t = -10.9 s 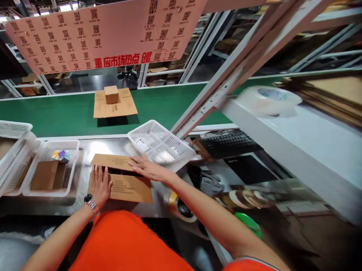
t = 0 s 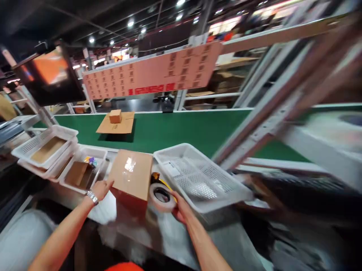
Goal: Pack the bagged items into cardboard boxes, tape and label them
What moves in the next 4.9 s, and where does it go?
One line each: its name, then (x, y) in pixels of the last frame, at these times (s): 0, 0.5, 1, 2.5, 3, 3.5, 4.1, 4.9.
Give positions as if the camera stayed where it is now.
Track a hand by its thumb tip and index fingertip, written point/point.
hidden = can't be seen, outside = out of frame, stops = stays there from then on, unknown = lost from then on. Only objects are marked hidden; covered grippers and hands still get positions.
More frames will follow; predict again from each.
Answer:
large printed cardboard box: hidden hidden (130, 184) hidden (121, 177) (131, 186) (128, 185) (130, 183)
tape roll with yellow dispenser: (162, 195) (160, 201) (162, 251) (205, 240) (200, 244) stops
right hand: (167, 190)/(166, 191) (171, 195)/(167, 194) (173, 238)/(163, 228) (174, 216)/(178, 214) unknown

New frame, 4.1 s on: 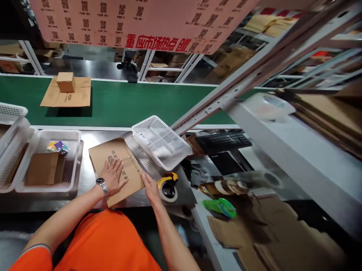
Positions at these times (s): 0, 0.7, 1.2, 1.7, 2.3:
white shipping label: (145, 138) (145, 138) (145, 139) (135, 162) (123, 186)
left hand: (125, 178)/(124, 163) (117, 184)/(116, 170) (113, 185)/(117, 173) (150, 168)/(144, 163) (131, 197)/(129, 193)
right hand: (142, 173)/(138, 168) (152, 145)/(149, 145) (146, 141)/(146, 143) (147, 174)/(144, 163) (141, 200)/(135, 198)

